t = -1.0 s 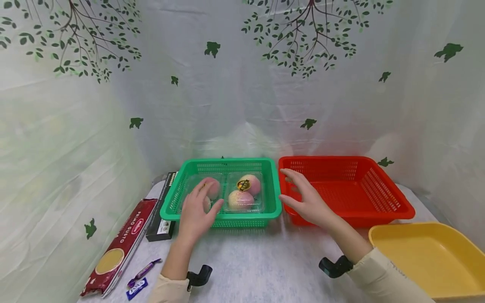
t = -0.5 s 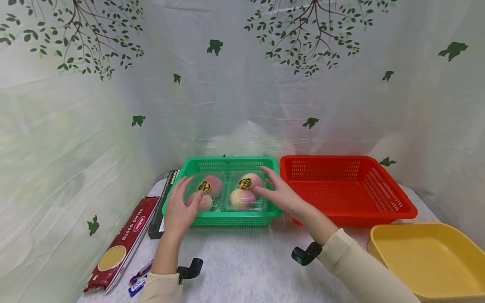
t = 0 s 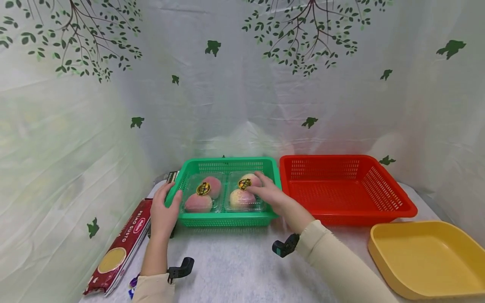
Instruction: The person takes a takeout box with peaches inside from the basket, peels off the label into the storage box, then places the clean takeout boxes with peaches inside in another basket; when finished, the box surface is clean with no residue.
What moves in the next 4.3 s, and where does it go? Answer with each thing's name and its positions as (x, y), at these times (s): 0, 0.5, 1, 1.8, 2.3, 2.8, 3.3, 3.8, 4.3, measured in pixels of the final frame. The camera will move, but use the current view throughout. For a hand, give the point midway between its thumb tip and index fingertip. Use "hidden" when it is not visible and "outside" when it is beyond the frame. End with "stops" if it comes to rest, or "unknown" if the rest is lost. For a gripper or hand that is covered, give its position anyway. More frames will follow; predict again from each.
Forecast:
clear plastic box of yellow-pink peaches: (246, 192) (245, 192) (243, 191) (244, 189) (246, 180) (249, 179) (264, 191) (276, 212) (285, 245)
black and gold label sticker: (245, 183) (245, 184) (241, 184) (238, 182) (240, 171) (247, 168) (263, 181) (276, 202) (284, 234)
right hand: (244, 180) (238, 186) (239, 186) (243, 183) (247, 173) (255, 172) (276, 187) (290, 207) (300, 230)

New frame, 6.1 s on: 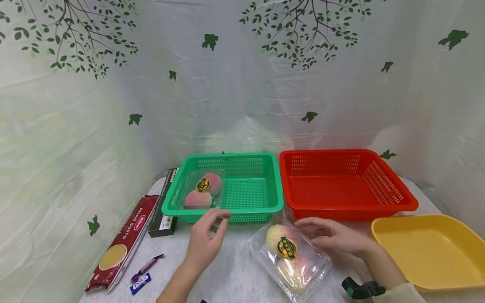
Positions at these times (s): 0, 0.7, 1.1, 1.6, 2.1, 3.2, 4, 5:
black and gold label sticker: (286, 247) (284, 251) (287, 249) (289, 249) (286, 240) (285, 242) (311, 226) (393, 233)
left hand: (222, 217) (255, 234) (263, 228) (265, 227) (255, 232) stops
right hand: (297, 235) (294, 236) (293, 239) (290, 242) (286, 242) (278, 236) (302, 217) (382, 229)

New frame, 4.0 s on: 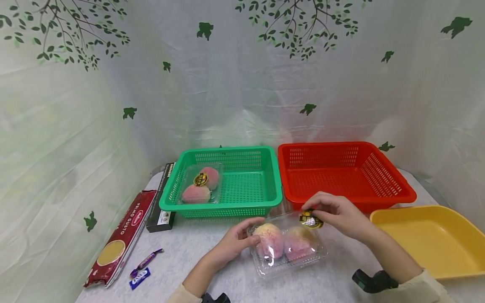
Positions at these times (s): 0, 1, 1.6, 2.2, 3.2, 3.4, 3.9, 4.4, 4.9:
clear plastic box of yellow-pink peaches: (287, 243) (287, 244) (287, 244) (287, 244) (288, 247) (286, 248) (293, 253) (306, 256) (314, 202)
black and gold label sticker: (310, 220) (391, 226) (387, 233) stops
left hand: (255, 228) (255, 228) (255, 228) (255, 227) (257, 229) (257, 232) (264, 237) (270, 235) (276, 189)
right hand: (301, 211) (380, 221) (382, 229) (388, 215) (381, 182) stops

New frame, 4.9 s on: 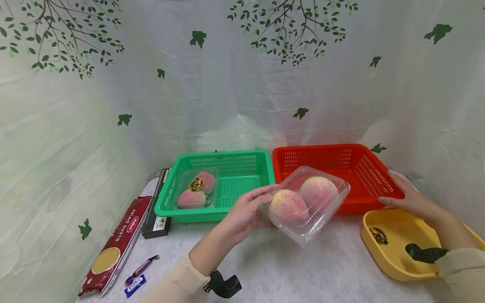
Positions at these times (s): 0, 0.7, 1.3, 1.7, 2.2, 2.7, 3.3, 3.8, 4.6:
clear plastic box of yellow-pink peaches: (306, 204) (317, 173) (320, 177) (328, 177) (337, 179) stops
left hand: (270, 191) (293, 163) (304, 168) (314, 178) (320, 184) (321, 184) (308, 182) (282, 199) (185, 186)
right hand: (376, 184) (376, 184) (376, 183) (375, 184) (375, 184) (375, 184) (375, 185) (364, 178) (276, 179)

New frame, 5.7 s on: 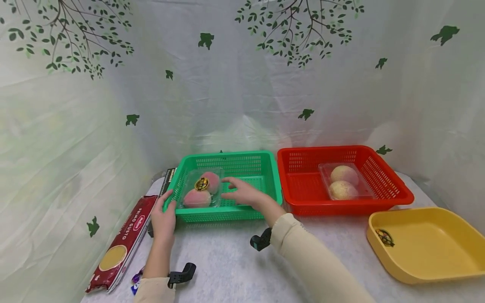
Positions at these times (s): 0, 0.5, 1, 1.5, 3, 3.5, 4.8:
clear plastic box of pink peaches: (202, 189) (202, 189) (205, 188) (217, 185) (234, 180) (257, 202) (286, 261)
black and gold label sticker: (202, 184) (202, 184) (204, 182) (212, 180) (237, 172) (259, 193) (288, 252)
right hand: (214, 187) (206, 190) (211, 185) (218, 179) (249, 177) (274, 197) (301, 241)

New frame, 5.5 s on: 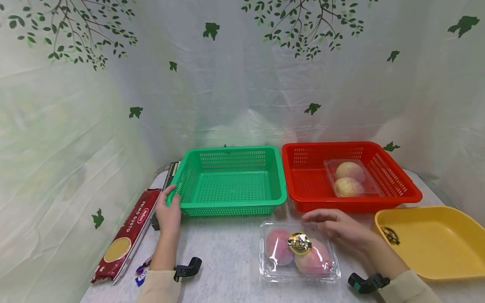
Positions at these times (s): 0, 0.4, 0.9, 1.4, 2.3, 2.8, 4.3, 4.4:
clear plastic box of pink peaches: (299, 252) (298, 250) (299, 249) (299, 249) (294, 243) stops
black and gold label sticker: (299, 243) (299, 240) (299, 241) (299, 239) (294, 231) (297, 234) (407, 224) (411, 227)
left hand: (169, 189) (168, 181) (221, 189) (265, 227) stops
right hand: (304, 222) (300, 217) (301, 217) (293, 228) (285, 227) (289, 225) (393, 219) (396, 220)

